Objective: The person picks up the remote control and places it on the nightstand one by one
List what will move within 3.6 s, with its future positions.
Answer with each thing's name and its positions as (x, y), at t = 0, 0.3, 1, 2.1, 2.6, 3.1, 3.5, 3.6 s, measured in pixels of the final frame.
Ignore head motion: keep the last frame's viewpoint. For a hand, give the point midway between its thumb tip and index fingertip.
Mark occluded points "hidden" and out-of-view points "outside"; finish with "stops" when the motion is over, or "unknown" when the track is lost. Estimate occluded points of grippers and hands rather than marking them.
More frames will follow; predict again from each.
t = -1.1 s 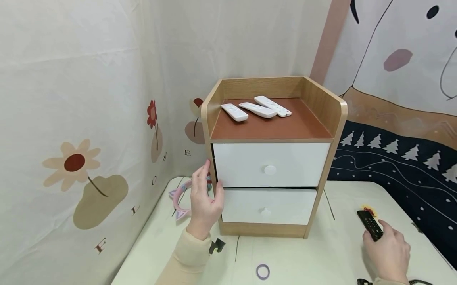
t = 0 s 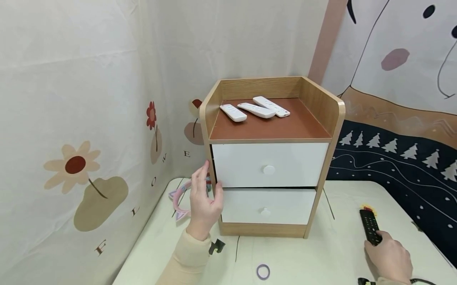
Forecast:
black remote control: (371, 227) (369, 226) (361, 208) (350, 155) (289, 137) (262, 131) (259, 127) (257, 126)
right hand: (371, 242) (368, 239) (359, 217) (354, 178) (297, 151) (272, 139) (267, 130) (266, 128)

